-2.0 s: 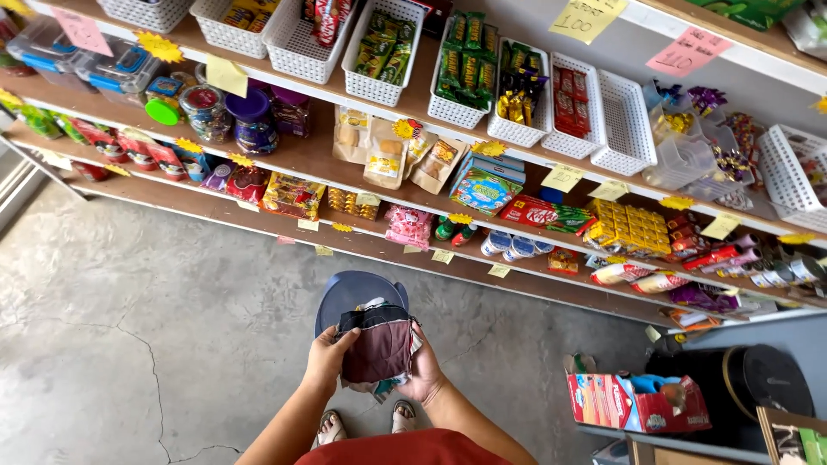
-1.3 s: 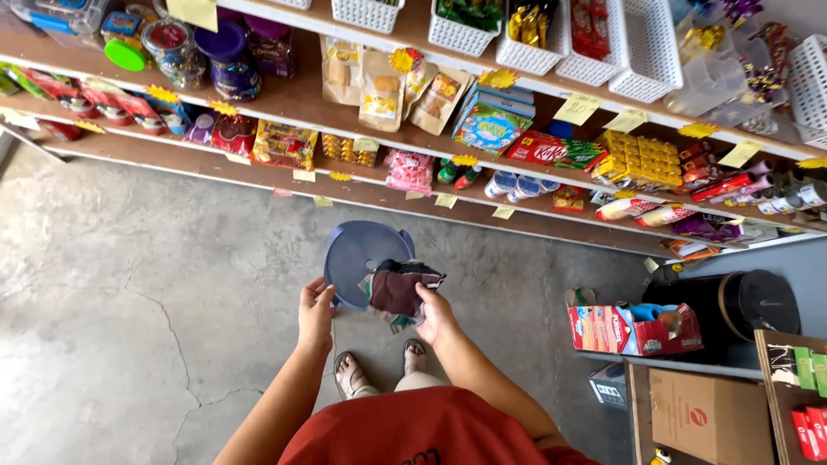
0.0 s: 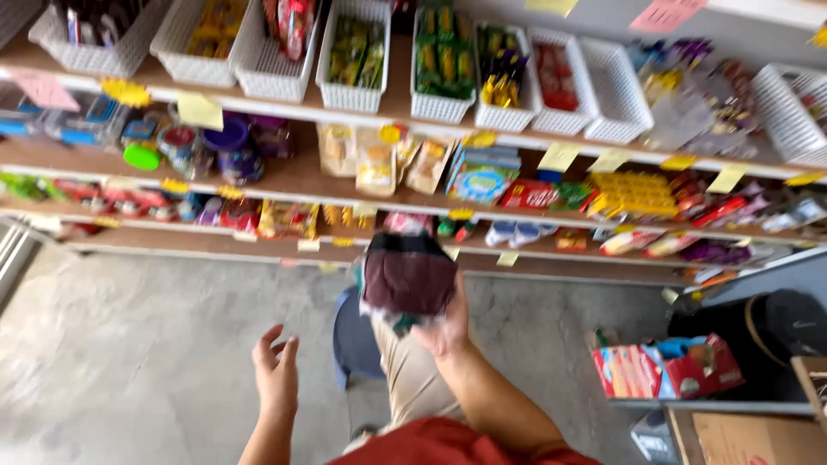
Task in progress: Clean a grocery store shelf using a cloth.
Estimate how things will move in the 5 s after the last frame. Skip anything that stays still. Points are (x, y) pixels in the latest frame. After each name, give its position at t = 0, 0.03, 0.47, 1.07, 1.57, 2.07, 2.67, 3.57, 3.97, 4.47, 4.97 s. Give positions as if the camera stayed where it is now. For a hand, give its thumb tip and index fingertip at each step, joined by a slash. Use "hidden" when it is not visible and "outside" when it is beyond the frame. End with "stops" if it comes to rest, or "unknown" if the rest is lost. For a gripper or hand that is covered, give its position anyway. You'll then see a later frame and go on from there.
striped and maroon patchwork cloth: (408, 280) (404, 286) (403, 277) (769, 104) outside outside outside outside outside outside outside
left hand: (293, 338)/(280, 327) (290, 336)/(277, 326) (271, 224)/(255, 205) outside outside outside outside outside outside outside outside
right hand: (457, 267)/(417, 248) (453, 269)/(415, 251) (447, 262)/(410, 245) (755, 120)/(764, 59) outside outside outside outside outside outside outside

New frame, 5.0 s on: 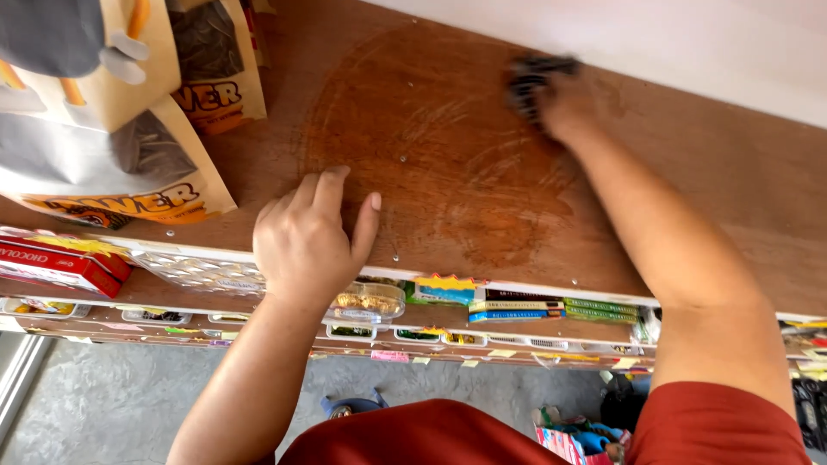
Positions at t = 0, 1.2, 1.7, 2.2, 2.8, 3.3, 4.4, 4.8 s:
striped and maroon patchwork cloth: (536, 87) (657, 206) (640, 246) (530, 220) (478, 168) (641, 132) (338, 190) (368, 50)
left hand: (372, 194)/(343, 173) (415, 197)/(405, 173) (422, 196)/(413, 170) (449, 199)/(435, 156) (454, 205)/(453, 167) (409, 198)/(430, 148) (299, 206)/(262, 140) (343, 211)/(280, 131)
right hand: (536, 91)/(544, 82) (655, 222)/(656, 197) (663, 270)/(658, 241) (560, 247)/(558, 212) (517, 194)/(508, 163) (644, 139)/(642, 137) (381, 216)/(350, 183) (397, 55)/(383, 27)

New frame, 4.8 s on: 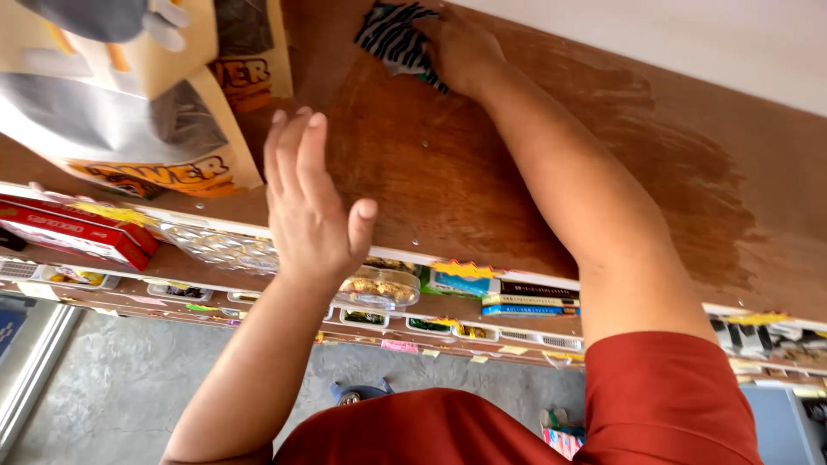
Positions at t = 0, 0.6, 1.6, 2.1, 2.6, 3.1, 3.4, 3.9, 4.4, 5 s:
striped and maroon patchwork cloth: (398, 41) (333, 113) (378, 203) (536, 78) (478, 50) (376, 8) (525, 43) (627, 146) (692, 232) (795, 260)
left hand: (372, 199)/(315, 118) (351, 236)/(301, 131) (375, 191)/(328, 114) (398, 191)/(343, 117) (398, 191)/(350, 131) (403, 196)/(355, 137) (398, 192)/(352, 140) (398, 173)/(362, 138) (587, 281)/(562, 213) (642, 288)/(623, 217)
right hand: (427, 48)/(415, 19) (358, 129)/(331, 94) (400, 225)/(364, 201) (538, 90)/(535, 76) (498, 63)/(490, 38) (405, 31)/outside (560, 59)/(543, 35) (630, 173)/(637, 164) (672, 258)/(684, 243) (811, 280)/(810, 266)

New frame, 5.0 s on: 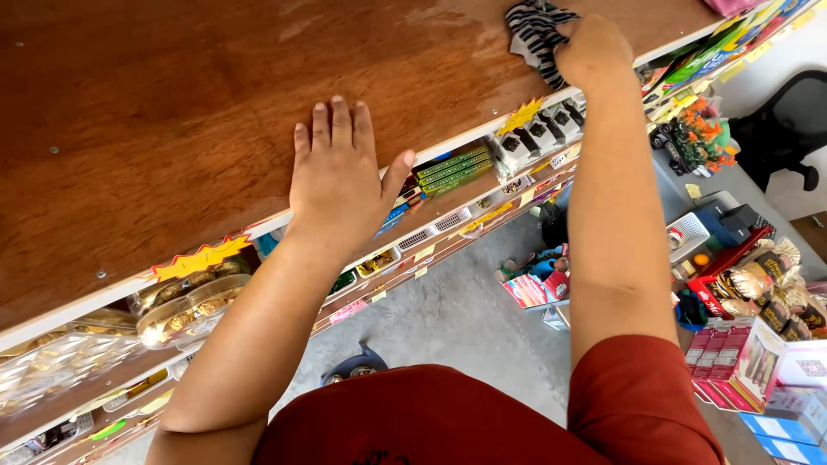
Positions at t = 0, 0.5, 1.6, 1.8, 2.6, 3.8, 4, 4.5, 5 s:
striped and maroon patchwork cloth: (539, 39) (473, 55) outside (336, 24) outside outside (582, 33) (636, 56) (674, 43)
left hand: (408, 153)/(355, 99) (411, 172)/(352, 105) (411, 170)/(353, 111) (408, 168)/(350, 114) (412, 176)/(352, 122) (429, 163)/(359, 108) (488, 135)/(431, 89) (553, 133)/(511, 79) (557, 138)/(509, 72)
right hand: (556, 49)/(552, 37) (501, 70)/(492, 44) (472, 10)/outside (383, 39)/(352, 20) (324, 1)/outside (653, 25)/(644, 6) (615, 54)/(599, 32) (645, 75)/(644, 64) (678, 69)/(675, 46)

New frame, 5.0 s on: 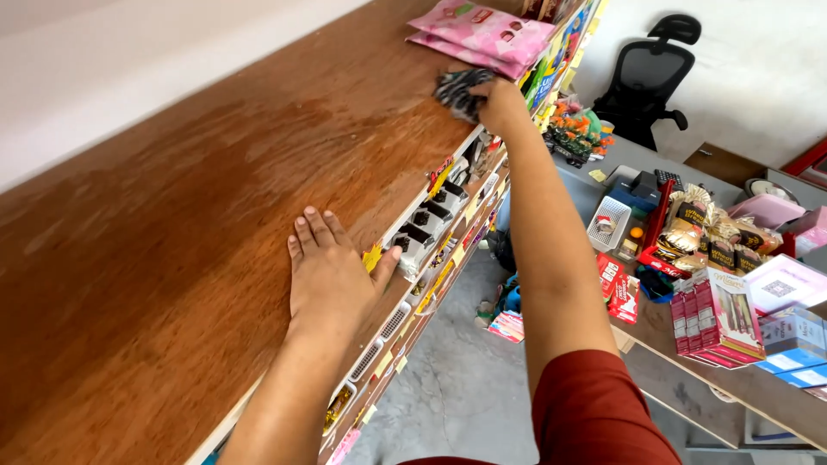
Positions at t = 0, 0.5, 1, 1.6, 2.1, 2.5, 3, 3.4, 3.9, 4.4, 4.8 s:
striped and maroon patchwork cloth: (463, 92) (408, 145) (384, 109) (278, 104) (172, 134) (393, 52) (406, 90) (343, 90) (276, 180) (290, 229) (288, 228)
left hand: (394, 248)/(321, 212) (394, 244)/(309, 191) (393, 234)/(314, 192) (401, 237)/(324, 209) (398, 237)/(321, 205) (402, 245)/(322, 212) (407, 238)/(331, 210) (405, 237)/(328, 210) (402, 230)/(329, 215) (227, 342)/(195, 246) outside
right hand: (479, 108)/(465, 93) (432, 143)/(413, 145) (420, 115)/(399, 107) (329, 104)/(292, 98) (239, 119)/(193, 113) (415, 62)/(410, 61) (417, 114)/(397, 108) (393, 111)/(355, 100) (337, 188)/(301, 187) (347, 232)/(325, 231) (350, 227)/(321, 233)

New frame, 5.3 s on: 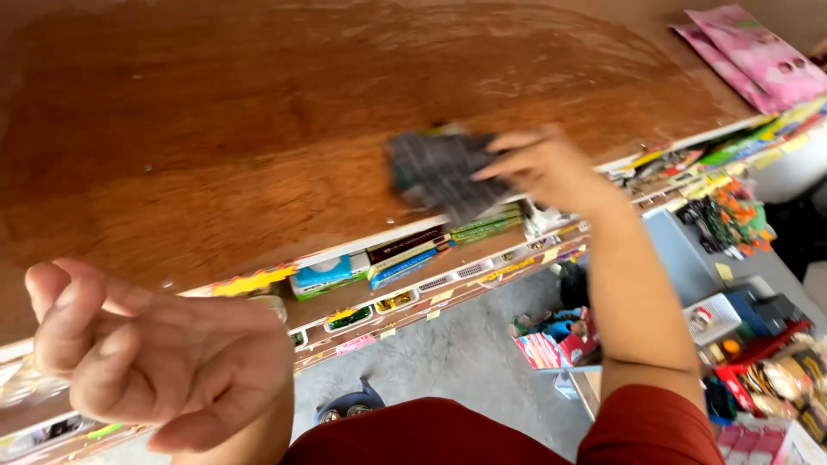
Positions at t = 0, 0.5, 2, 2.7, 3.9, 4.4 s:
striped and maroon patchwork cloth: (448, 172) (303, 158) (49, 54) (380, 28) (303, 108) (493, 33)
left hand: (133, 439)/(97, 333) outside (166, 268)/(124, 253) (187, 252)/(142, 246) (424, 247)/(370, 190) (432, 237)/(388, 172)
right hand: (505, 181)/(478, 174) (347, 165)/(336, 149) (111, 52)/(50, 26) (391, 33)/(387, 21) (379, 114)/(326, 109) (500, 50)/(486, 40)

